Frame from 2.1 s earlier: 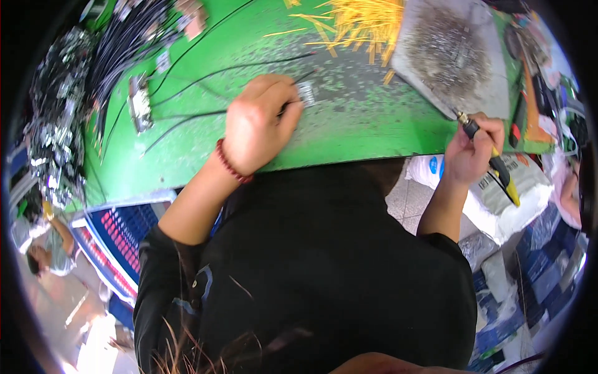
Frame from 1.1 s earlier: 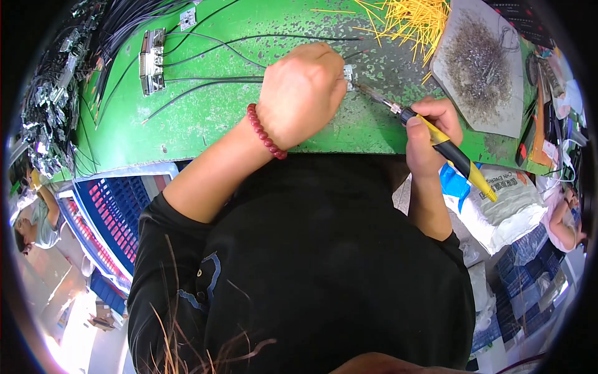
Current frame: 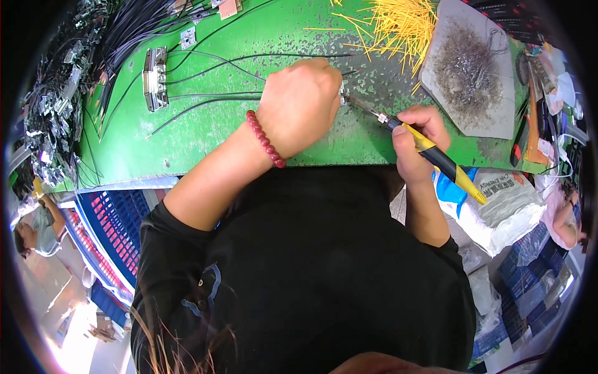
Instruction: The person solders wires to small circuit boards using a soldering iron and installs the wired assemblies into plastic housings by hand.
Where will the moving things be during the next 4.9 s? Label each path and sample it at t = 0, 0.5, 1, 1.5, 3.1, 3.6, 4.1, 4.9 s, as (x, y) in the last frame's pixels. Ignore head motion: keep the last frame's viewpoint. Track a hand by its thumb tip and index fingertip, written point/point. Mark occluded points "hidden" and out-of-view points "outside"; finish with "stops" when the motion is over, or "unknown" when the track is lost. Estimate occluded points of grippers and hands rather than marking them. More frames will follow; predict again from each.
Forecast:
yellow and black soldering iron: (420, 143) (429, 148) (424, 124) (406, 117) (420, 143) (422, 145) stops
right hand: (394, 128)/(403, 121) (406, 130)/(413, 122) (387, 88)/(399, 67) (366, 86)/(385, 62) (390, 122)/(399, 120) (393, 124)/(402, 118) (393, 122)/(402, 119) (400, 125)/(410, 120)

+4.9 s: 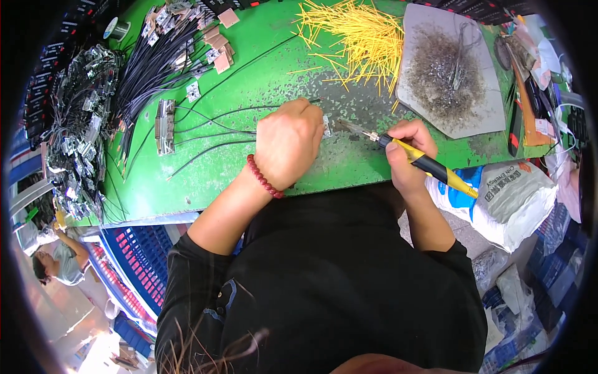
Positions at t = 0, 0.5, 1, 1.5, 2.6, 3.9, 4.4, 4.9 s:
yellow and black soldering iron: (411, 156) (470, 210) (493, 263) (453, 168) (370, 128) (350, 134) (352, 143) (426, 164)
left hand: (317, 124)/(314, 124) (302, 112)/(299, 106) (279, 66)/(275, 60) (278, 51)/(269, 51) (311, 118)/(312, 109) (306, 131)/(303, 128) (323, 131)/(320, 129) (324, 132)/(322, 131)
right hand: (385, 143)/(393, 137) (435, 195)/(473, 198) (459, 288)/(508, 361) (429, 159)/(449, 123) (332, 112)/(337, 79) (341, 132)/(318, 123) (339, 134)/(331, 109) (406, 148)/(406, 114)

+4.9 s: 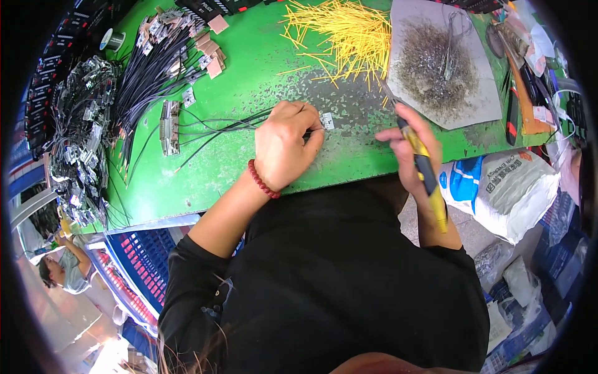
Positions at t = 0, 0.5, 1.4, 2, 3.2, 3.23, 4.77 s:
yellow and black soldering iron: (419, 157) (496, 145) (423, 156) (406, 159) (408, 156) stops
right hand: (396, 141)/(396, 108) (484, 120)/(486, 117) (402, 144)/(407, 138) (378, 149)/(386, 140) (380, 147)/(388, 138) stops

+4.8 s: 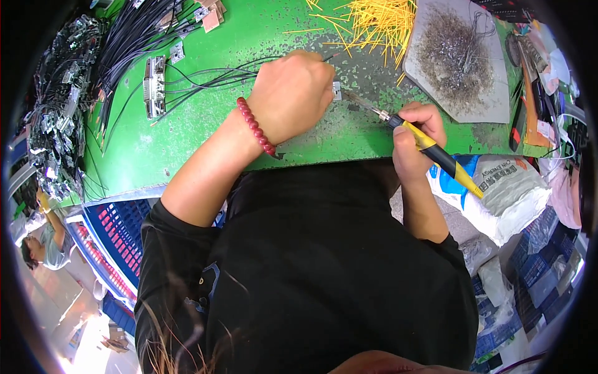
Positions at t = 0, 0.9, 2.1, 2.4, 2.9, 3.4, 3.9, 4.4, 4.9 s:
yellow and black soldering iron: (422, 142) (372, 68) (380, 106) (372, 104) (482, 154) (500, 141) (458, 149) (423, 140) (419, 138)
silver strip with black wires: (155, 87) (155, 87) (156, 74) stops
right hand: (393, 125)/(401, 117) (336, 54)/(337, 27) (347, 86)/(354, 59) (344, 88)/(345, 63) (480, 132)/(465, 107) (491, 113)/(491, 112) (441, 129)/(442, 123) (395, 123)/(401, 117) (388, 123)/(394, 114)

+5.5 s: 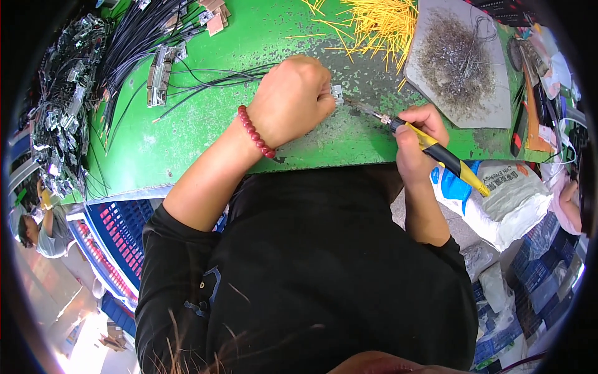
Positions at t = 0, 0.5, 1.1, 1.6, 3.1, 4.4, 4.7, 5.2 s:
yellow and black soldering iron: (426, 143) (425, 143) (418, 141) (428, 142) (416, 138) (467, 92) (470, 101) outside
black plastic toy car housing: hidden hidden hidden hidden hidden (373, 61) (374, 64) (268, 11)
right hand: (397, 126)/(402, 119) (396, 124)/(402, 119) (388, 123)/(397, 118) (399, 122)/(407, 113) (401, 109)/(403, 88) (470, 51)/(471, 42) (479, 68)/(467, 46) outside

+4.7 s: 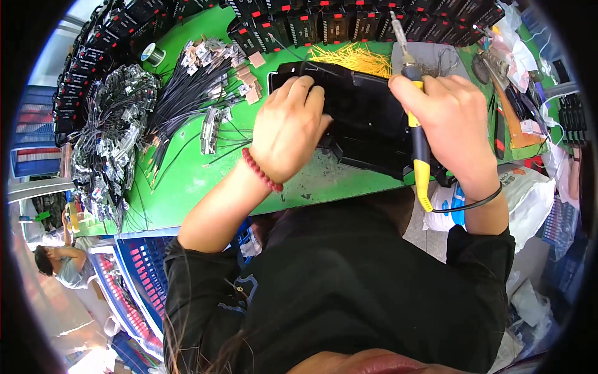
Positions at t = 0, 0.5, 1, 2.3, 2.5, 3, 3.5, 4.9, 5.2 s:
yellow and black soldering iron: (416, 122) (348, 72) (376, 153) (389, 165) (387, 164) (388, 158) (378, 168) (366, 151) (365, 153)
black plastic toy car housing: (355, 117) (291, 90) (294, 104) stops
left hand: (324, 115)/(322, 90) (315, 130)/(320, 125) (336, 146)/(335, 143) (338, 147)/(334, 146) (338, 149)/(333, 147) (336, 148)/(334, 146) (336, 148)/(333, 147) (335, 149)/(330, 149) (337, 146)/(335, 145)
right hand: (417, 98)/(404, 88) (337, 53)/(332, 50) (349, 144)/(353, 123) (361, 151)/(365, 135) (360, 152)/(364, 137) (359, 151)/(366, 130) (356, 158)/(358, 140) (351, 154)/(342, 132) (352, 151)/(347, 126)

